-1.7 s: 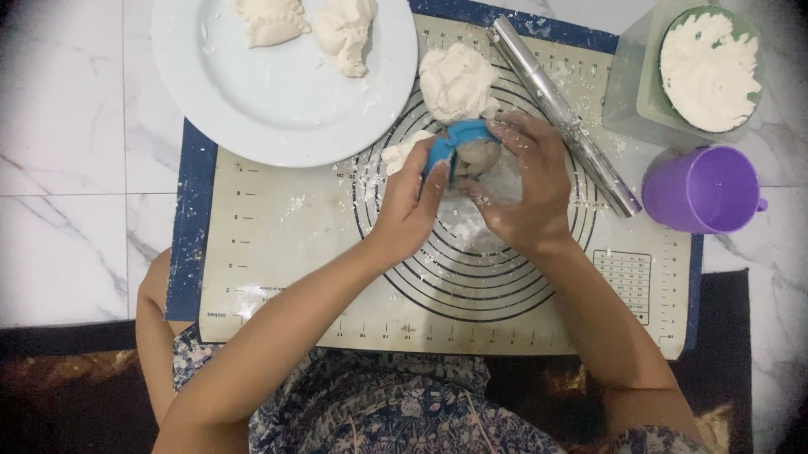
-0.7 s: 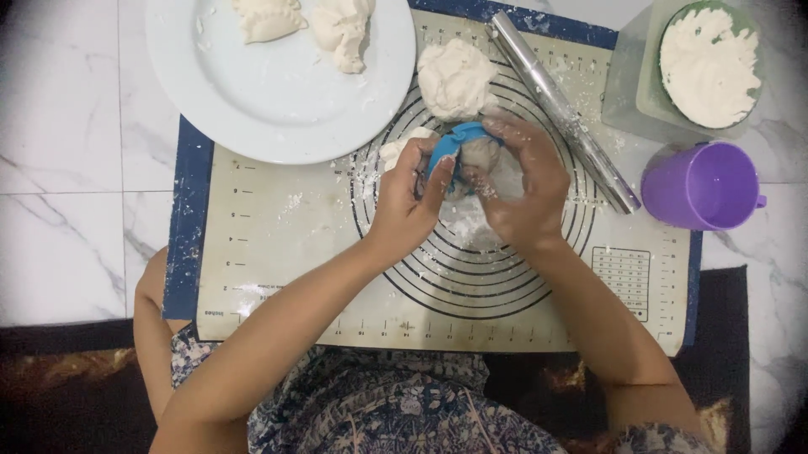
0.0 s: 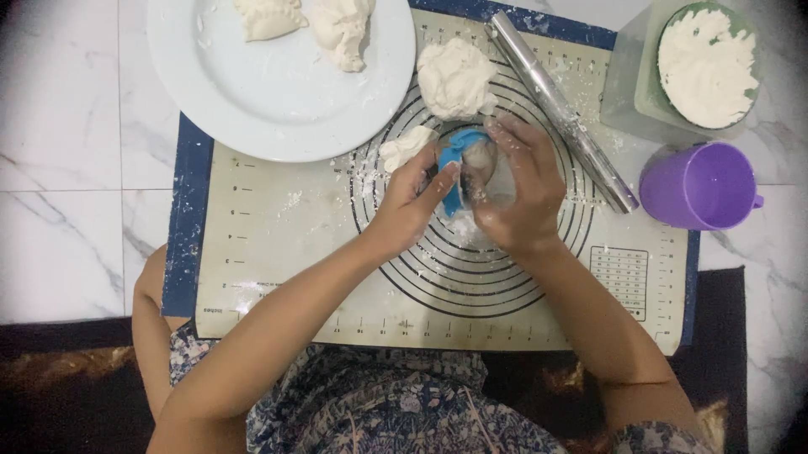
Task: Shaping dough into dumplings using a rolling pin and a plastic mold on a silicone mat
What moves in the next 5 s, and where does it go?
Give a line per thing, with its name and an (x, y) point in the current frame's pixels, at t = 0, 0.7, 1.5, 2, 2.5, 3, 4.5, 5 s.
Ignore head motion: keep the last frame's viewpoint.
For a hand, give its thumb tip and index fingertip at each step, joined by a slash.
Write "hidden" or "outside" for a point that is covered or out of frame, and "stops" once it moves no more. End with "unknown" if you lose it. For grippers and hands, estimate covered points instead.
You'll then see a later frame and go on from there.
blue plastic dumpling mold: (453, 164) (458, 164) (459, 158) (452, 155) (444, 150) (419, 112) (452, 155) (451, 169)
curled dough scrap: (477, 159) (481, 160) (487, 151) (496, 141) (511, 134) (528, 126) (510, 113) (510, 113)
small dough lump: hidden hidden hidden hidden hidden (441, 123) hidden (464, 190)
left hand: (452, 166)/(461, 172) (461, 171)/(472, 165) (462, 170)/(460, 176) (457, 165)/(457, 166) (439, 151)/(447, 151) (381, 73)/(421, 52) (456, 160)/(469, 114) (443, 162)/(472, 121)
right hand: (465, 163)/(487, 128) (479, 161)/(487, 137) (479, 156)/(490, 128) (483, 155)/(493, 129) (494, 138)/(504, 109) (519, 125)/(516, 100) (494, 182)/(489, 146) (486, 190)/(478, 147)

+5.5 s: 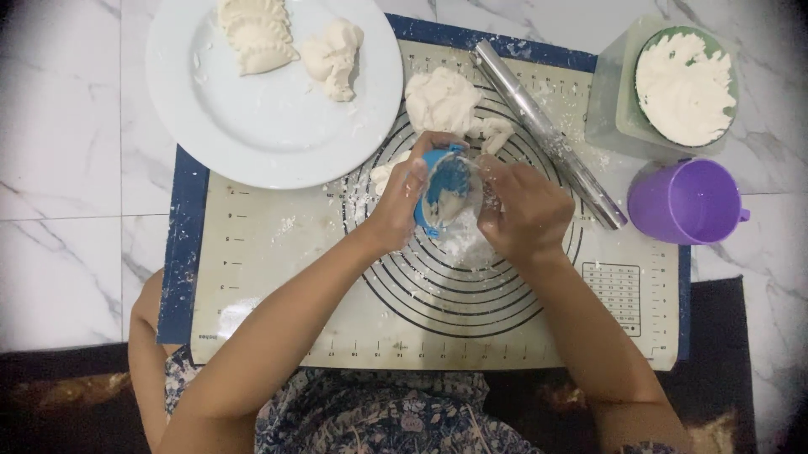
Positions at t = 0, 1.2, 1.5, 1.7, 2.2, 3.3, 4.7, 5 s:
blue plastic dumpling mold: (446, 189) (450, 196) (445, 193) (444, 192) (444, 199) (446, 215) (428, 163) (412, 164)
clear plastic knife: (477, 170) (485, 172) (483, 173) (483, 172) (480, 177) (504, 194) (470, 170) (445, 179)
small dough lump: (451, 206) (454, 216) (448, 215) (446, 215) (443, 219) (452, 236) hidden hidden
left hand: (414, 153)/(462, 138) (433, 155)/(467, 145) (419, 139)/(478, 142) (422, 138)/(483, 143) (441, 150)/(474, 187) (444, 169)/(473, 199) (427, 143)/(467, 126) (419, 139)/(452, 130)
right hand: (491, 185)/(475, 163) (498, 176)/(478, 162) (494, 169)/(473, 163) (492, 169)/(475, 165) (486, 172)/(471, 166) (483, 187)/(477, 183) (474, 170)/(462, 158) (449, 194)/(438, 190)

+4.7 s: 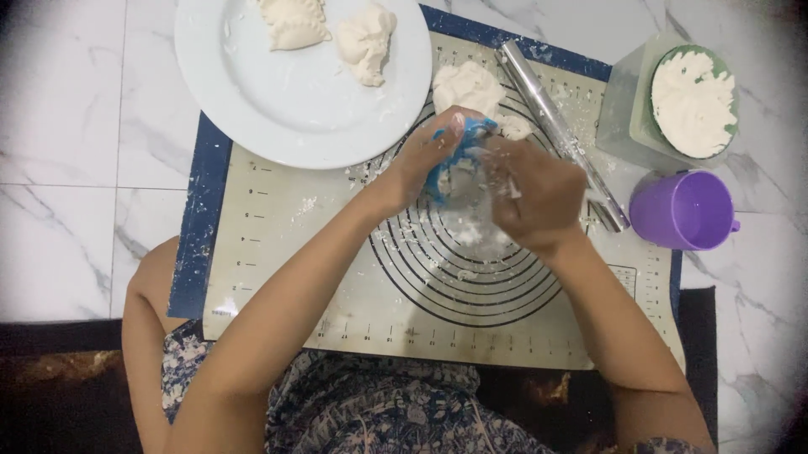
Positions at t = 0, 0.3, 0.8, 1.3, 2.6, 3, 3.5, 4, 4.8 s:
blue plastic dumpling mold: (457, 154) (446, 152) (459, 148) (431, 136) (471, 148) (477, 153) (471, 149) (472, 223) (446, 178)
clear plastic knife: (495, 164) (472, 171) (452, 207) hidden (539, 168) (531, 186) (540, 164) (520, 152) (499, 168)
left hand: (461, 133)/(493, 121) (456, 128)/(484, 123) (456, 143)/(480, 140) (423, 133)/(446, 114) (482, 156)/(483, 126) (484, 156)/(488, 132) (473, 143)/(485, 130) (482, 138)/(505, 130) (434, 176)/(488, 112)
right hand: (499, 164)/(488, 151) (475, 185)/(464, 181) (468, 217)/(454, 210) (457, 209)/(453, 192) (499, 155)/(512, 143) (493, 158)/(511, 137) (498, 151)/(508, 135) (504, 150)/(508, 128) (499, 161)/(500, 147)

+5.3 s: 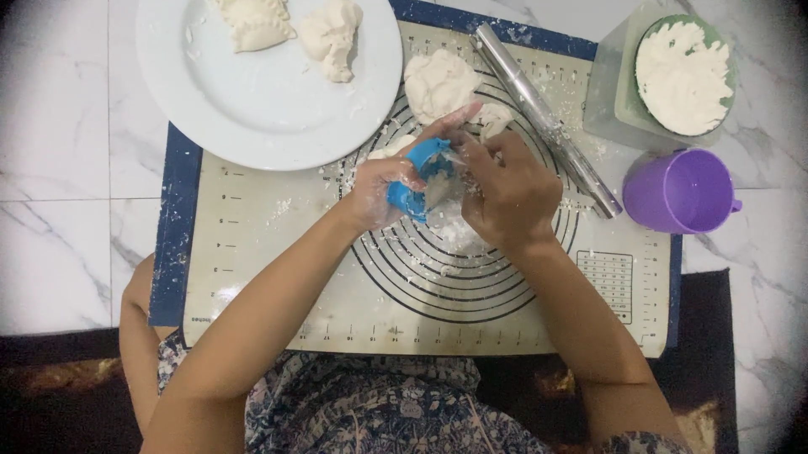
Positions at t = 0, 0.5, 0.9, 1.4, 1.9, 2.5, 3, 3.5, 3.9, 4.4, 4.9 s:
blue plastic dumpling mold: (420, 177) (423, 173) (421, 157) (435, 137) (430, 141) (404, 130) (413, 144) (412, 139) (414, 139) (409, 146) (410, 148)
clear plastic knife: (465, 164) (472, 176) (466, 149) (474, 156) (451, 160) (449, 140) (438, 147) (437, 143) (435, 152) (436, 162) (444, 196)
small dough lump: (438, 190) (438, 180) (437, 171) (427, 190) (415, 209) stops
left hand: (416, 187)/(473, 105) (426, 182)/(465, 128) (436, 145)/(469, 95) (448, 163)/(470, 128) (445, 151)/(458, 108) (391, 145)/(429, 91) (409, 166)/(430, 100) (410, 153)/(429, 99) (414, 166)/(425, 99) (392, 163)/(427, 120) (385, 169)/(436, 102)
right hand: (474, 151)/(465, 154) (471, 156)/(462, 167) (485, 153)/(474, 146) (481, 156)/(478, 148) (448, 171)/(456, 185) (461, 155)/(460, 140) (444, 167)/(443, 167) (453, 174)/(450, 150) (450, 188)/(449, 166) (440, 165)/(438, 179) (444, 191)/(449, 188)

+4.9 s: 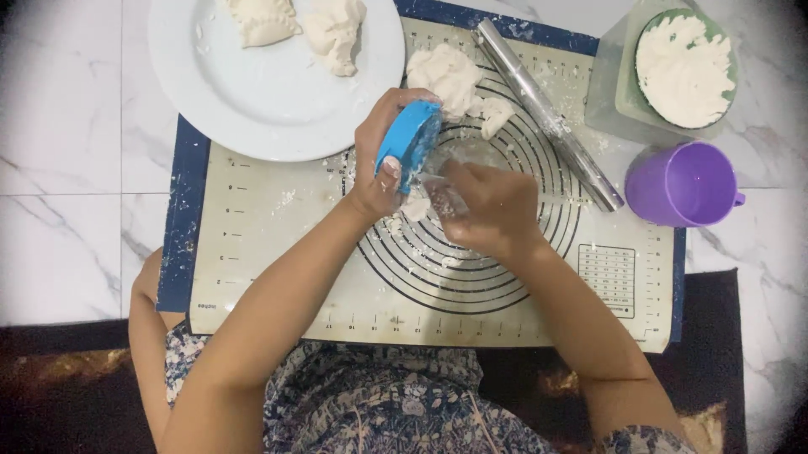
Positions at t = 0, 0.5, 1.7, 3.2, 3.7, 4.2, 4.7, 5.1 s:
blue plastic dumpling mold: (408, 144) (415, 146) (413, 137) (417, 134) (424, 138) (324, 72) (379, 97) (354, 79)
clear plastic knife: (444, 192) (439, 191) (429, 196) (439, 186) (441, 179) (517, 124) (539, 166) hidden
left hand: (383, 165)/(434, 97) (391, 131)/(452, 109) (420, 157)/(434, 98) (410, 138)/(439, 100) (418, 137)/(445, 102) (302, 50)/(317, 47) (358, 55)/(325, 24) (414, 164)/(411, 118)
right hand: (445, 187)/(450, 184) (435, 188)/(435, 181) (442, 217)/(430, 189) (454, 180)/(440, 166) (446, 180)/(447, 156) (533, 138)/(535, 115) (427, 153)/(417, 120) (476, 145)/(495, 106)

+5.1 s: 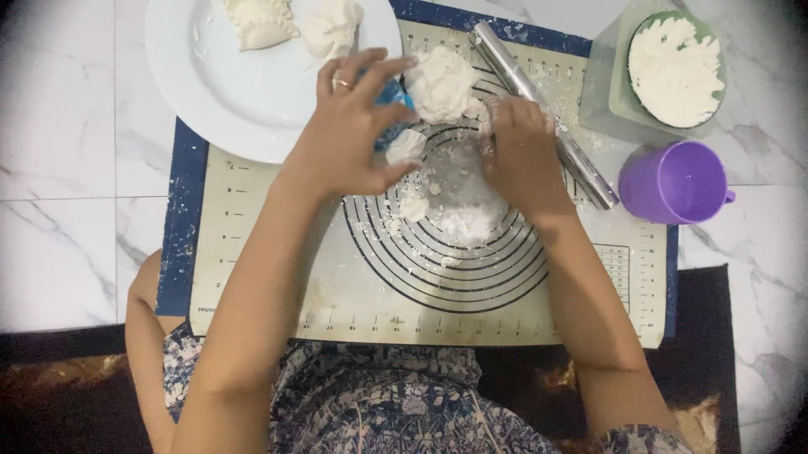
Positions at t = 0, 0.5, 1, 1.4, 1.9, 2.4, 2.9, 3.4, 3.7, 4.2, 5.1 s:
curled dough scrap: (485, 117) (482, 123) (480, 122) (424, 192) (425, 192) (425, 192) (425, 192) (425, 192) (410, 194) (410, 200) (414, 209)
oblong dough scrap: (405, 146) (400, 146) (404, 141) (394, 118) (432, 149) (419, 127) (412, 129) (406, 114) (400, 107) (404, 117) (403, 128)
left hand: (413, 165)/(410, 120) (392, 169)/(391, 121) (397, 158)/(391, 143) (397, 134)/(388, 104) (409, 153)/(421, 129) (416, 134)/(410, 118) (397, 122)/(401, 98) (410, 115)/(402, 93) (417, 111)/(399, 88) (410, 126)/(399, 98) (401, 116)/(400, 94)
right hand: (472, 147)/(491, 108) (491, 145)/(480, 110) (490, 131)/(482, 113) (427, 189)/(423, 176) (444, 177)/(442, 134) (466, 154)/(476, 113) (476, 152)/(465, 127) (429, 175)/(414, 151) (428, 185)/(395, 149) (411, 209)/(395, 173) (448, 231)/(406, 202)

